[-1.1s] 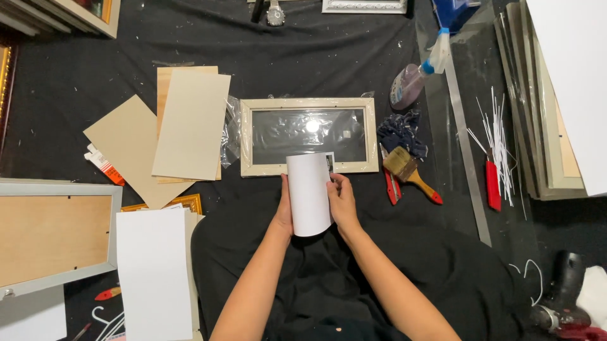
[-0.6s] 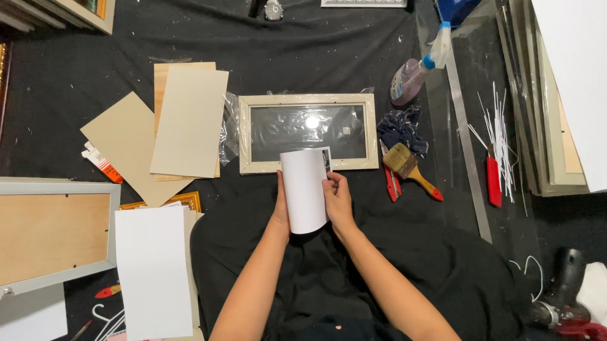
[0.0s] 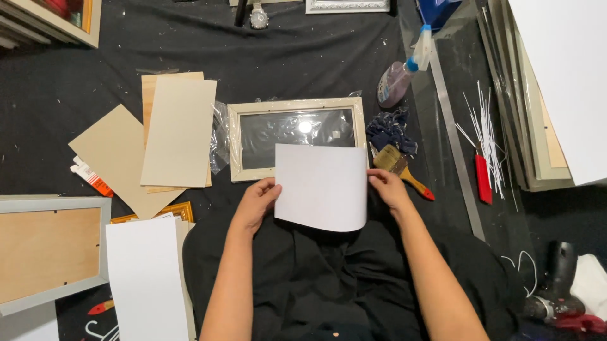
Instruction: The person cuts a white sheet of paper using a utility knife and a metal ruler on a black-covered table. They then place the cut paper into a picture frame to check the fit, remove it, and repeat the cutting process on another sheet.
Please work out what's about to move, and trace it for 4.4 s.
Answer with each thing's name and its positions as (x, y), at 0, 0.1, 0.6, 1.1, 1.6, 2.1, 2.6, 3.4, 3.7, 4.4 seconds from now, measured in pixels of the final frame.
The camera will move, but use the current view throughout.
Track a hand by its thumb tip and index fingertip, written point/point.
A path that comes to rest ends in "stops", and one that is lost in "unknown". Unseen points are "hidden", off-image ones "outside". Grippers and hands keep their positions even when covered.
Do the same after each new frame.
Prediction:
white sheet of photo paper: (322, 188) (321, 188) (266, 164) (157, 141) (164, 133) (166, 132) (170, 128) stops
wooden paintbrush with red-tipped handle: (400, 169) (400, 169) (398, 180) (250, 145) (298, 133) (329, 115) (353, 103) (290, 146) (321, 147) (248, 138)
left hand: (283, 186)/(286, 181) (271, 186)/(273, 182) (212, 170)/(216, 171) (174, 175)/(173, 173) (183, 168)/(180, 164) (187, 166)/(184, 163) (191, 164)/(188, 161) (191, 168)/(188, 167) stops
right hand: (368, 176)/(367, 171) (402, 177)/(412, 166) (416, 187)/(423, 180) (262, 135)/(271, 134) (314, 125)/(317, 123) (347, 96)/(350, 96) (362, 95)/(365, 94) (307, 136)/(310, 134) (335, 140)/(337, 139) (270, 120)/(271, 122)

